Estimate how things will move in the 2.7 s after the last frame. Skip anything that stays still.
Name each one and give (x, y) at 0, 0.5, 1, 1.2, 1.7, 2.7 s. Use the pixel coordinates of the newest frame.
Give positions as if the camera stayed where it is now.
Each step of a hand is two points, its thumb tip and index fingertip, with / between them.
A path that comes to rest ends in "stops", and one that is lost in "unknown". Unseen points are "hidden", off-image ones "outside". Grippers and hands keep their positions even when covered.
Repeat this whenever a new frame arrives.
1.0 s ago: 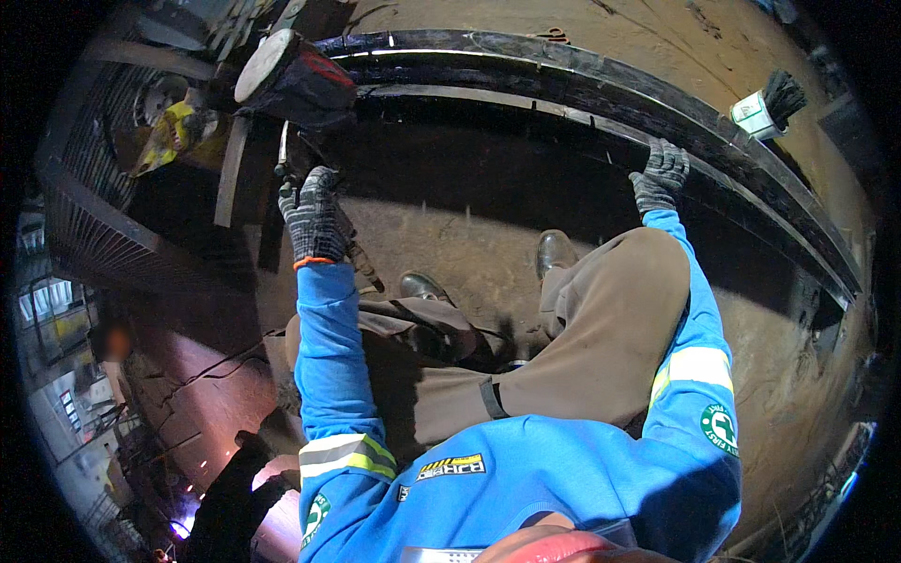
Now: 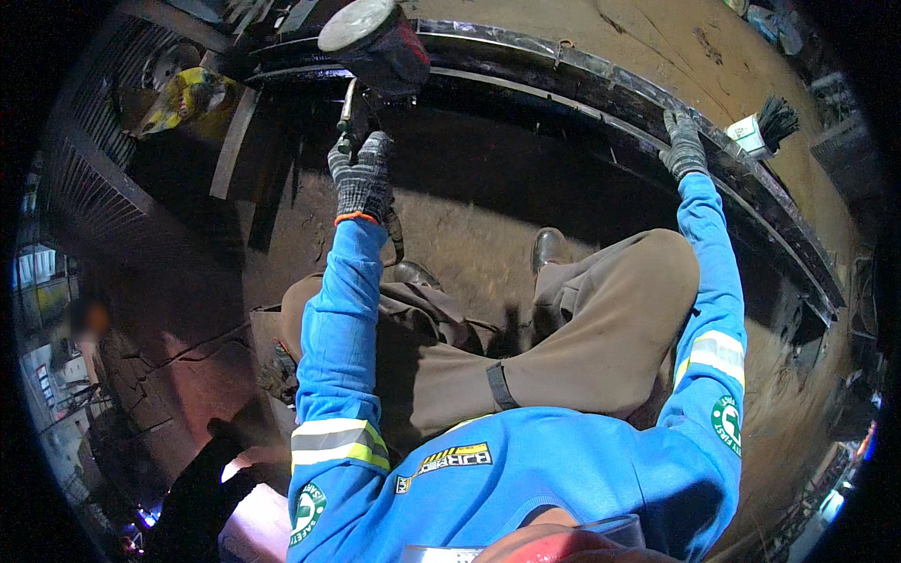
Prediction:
paint spray gun with cup: (369, 65) (365, 38) (543, 90) (592, 138) (526, 95) (523, 87)
long dark steel angle bar: (591, 115) (558, 107) stops
left hand: (382, 142)/(358, 134) (377, 108)/(360, 109) (489, 144)/(479, 127) (520, 169)/(519, 139) (477, 153)/(459, 133) (467, 136)/(460, 117)
right hand: (667, 154)/(667, 109) (618, 179)/(617, 123) (501, 315)/(491, 289) stops

